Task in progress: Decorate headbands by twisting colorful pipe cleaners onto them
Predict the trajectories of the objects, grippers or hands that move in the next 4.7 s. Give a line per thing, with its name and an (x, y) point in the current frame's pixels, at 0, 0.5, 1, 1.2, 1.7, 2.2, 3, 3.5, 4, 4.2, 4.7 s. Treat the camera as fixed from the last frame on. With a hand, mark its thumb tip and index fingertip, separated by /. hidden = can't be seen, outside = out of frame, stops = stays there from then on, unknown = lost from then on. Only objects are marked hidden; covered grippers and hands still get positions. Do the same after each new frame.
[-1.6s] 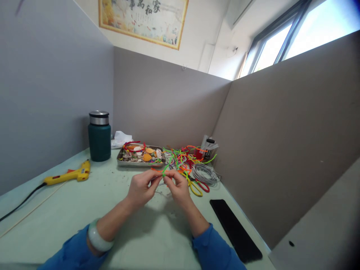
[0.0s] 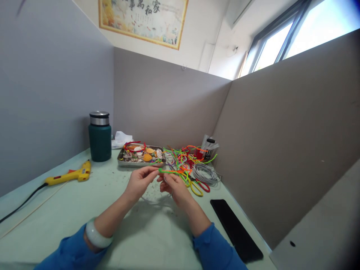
thin white headband: (157, 202) (159, 209) (158, 221) (156, 224) (154, 230) (155, 232) (157, 227) (158, 216) (158, 204) (157, 200) (158, 197)
green pipe cleaner: (175, 173) (181, 175) (190, 181) (190, 184) (167, 156) (173, 159) (174, 165) (176, 168) (173, 168) (172, 168) (170, 169)
orange pipe cleaner: (178, 172) (174, 172) (171, 175) (166, 172) (161, 171) (164, 172) (166, 172) (170, 172) (170, 172) (168, 173) (160, 171)
left hand: (160, 172)/(160, 172) (159, 171)/(159, 174) (160, 173)/(158, 178) (161, 175)/(159, 180) (165, 182)/(160, 188) (167, 187)/(166, 190) (165, 180)/(160, 186) (165, 177)/(163, 177) (163, 177)/(164, 176) stops
right hand: (165, 174)/(160, 176) (166, 179)/(159, 179) (165, 178)/(163, 175) (165, 180)/(161, 179) (163, 181)/(163, 183) (167, 178)/(166, 180) (165, 177)/(166, 180) (165, 176)/(166, 182) (165, 177)/(164, 177) stops

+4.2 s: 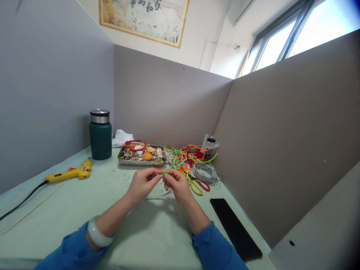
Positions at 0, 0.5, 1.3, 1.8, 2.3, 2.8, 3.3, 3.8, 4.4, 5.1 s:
thin white headband: (157, 198) (158, 195) (158, 201) (158, 202) (158, 202) (158, 201) (157, 205) (156, 217) (157, 219) (153, 229)
green pipe cleaner: (172, 167) (170, 168) (166, 172) (165, 173) (165, 174) (165, 173) (168, 171) (182, 178) (184, 178) (169, 160)
orange pipe cleaner: (169, 172) (160, 170) (169, 171) (169, 171) (169, 171) (168, 170) (174, 171) (171, 171) (170, 173) (162, 171)
left hand: (162, 176)/(164, 174) (162, 176)/(164, 174) (163, 176)/(164, 176) (163, 176)/(164, 176) (163, 176)/(164, 176) (163, 176)/(165, 176) (160, 171)/(160, 171) (160, 170)/(159, 174) (160, 173)/(159, 175) (163, 181)/(160, 188)

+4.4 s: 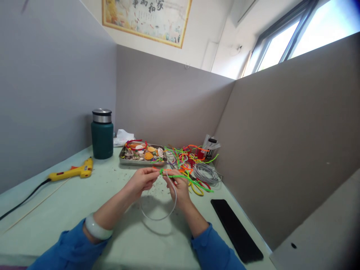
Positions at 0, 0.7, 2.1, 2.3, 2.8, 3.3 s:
thin white headband: (158, 219) (154, 228) (155, 229) (159, 222) stops
green pipe cleaner: (186, 178) (171, 160) (173, 166) (175, 167) (177, 168) (178, 170)
orange pipe cleaner: (172, 173) (163, 171) (173, 171) (174, 171) (170, 170) (170, 169)
left hand: (162, 173)/(161, 175) (164, 181)/(161, 187) (164, 179)/(165, 177) (166, 179)/(166, 174) (165, 176)/(163, 178) (157, 168)/(154, 176)
right hand: (165, 177)/(163, 175) (163, 180)/(165, 182) (166, 176)/(169, 180) (167, 175)/(169, 180) (166, 174)/(168, 179) (169, 171)/(168, 176)

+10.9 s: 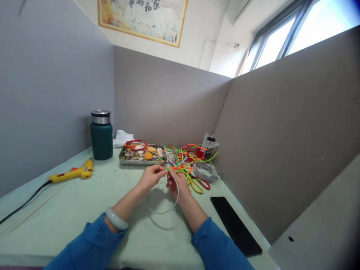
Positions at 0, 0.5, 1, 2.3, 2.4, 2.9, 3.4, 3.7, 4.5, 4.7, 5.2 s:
thin white headband: (163, 213) (163, 211) (161, 202) (156, 214) (155, 215) (154, 218) (154, 219) (159, 216) (165, 212) (163, 212) (159, 203)
orange pipe cleaner: (179, 169) (177, 169) (178, 169) (172, 169) (172, 168) (173, 168) (172, 170) (175, 169) (180, 171) (179, 169) (175, 169)
left hand: (169, 171)/(166, 173) (169, 170)/(166, 174) (168, 170)/(164, 173) (169, 180)/(164, 185) (169, 181)/(165, 185) (169, 181)/(164, 187) (172, 180)/(168, 184) (171, 174)/(168, 179) (170, 171)/(169, 171) (168, 170)/(167, 172) (168, 171)/(164, 175)
right hand: (170, 170)/(170, 174) (169, 170)/(171, 174) (167, 172)/(168, 173) (166, 178)/(169, 179) (166, 178)/(169, 178) (167, 175)/(169, 179) (169, 174)/(171, 178) stops

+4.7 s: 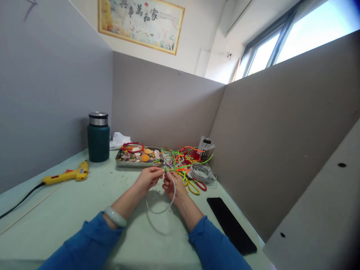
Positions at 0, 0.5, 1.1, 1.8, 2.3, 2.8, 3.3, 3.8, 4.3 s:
thin white headband: (160, 212) (155, 204) (158, 207) (158, 206) (159, 206) (161, 207) (159, 204) (158, 200) (160, 215)
green pipe cleaner: (178, 169) (180, 173) (180, 174) (179, 177) (180, 175) (180, 173) (180, 177) (181, 189) (178, 193)

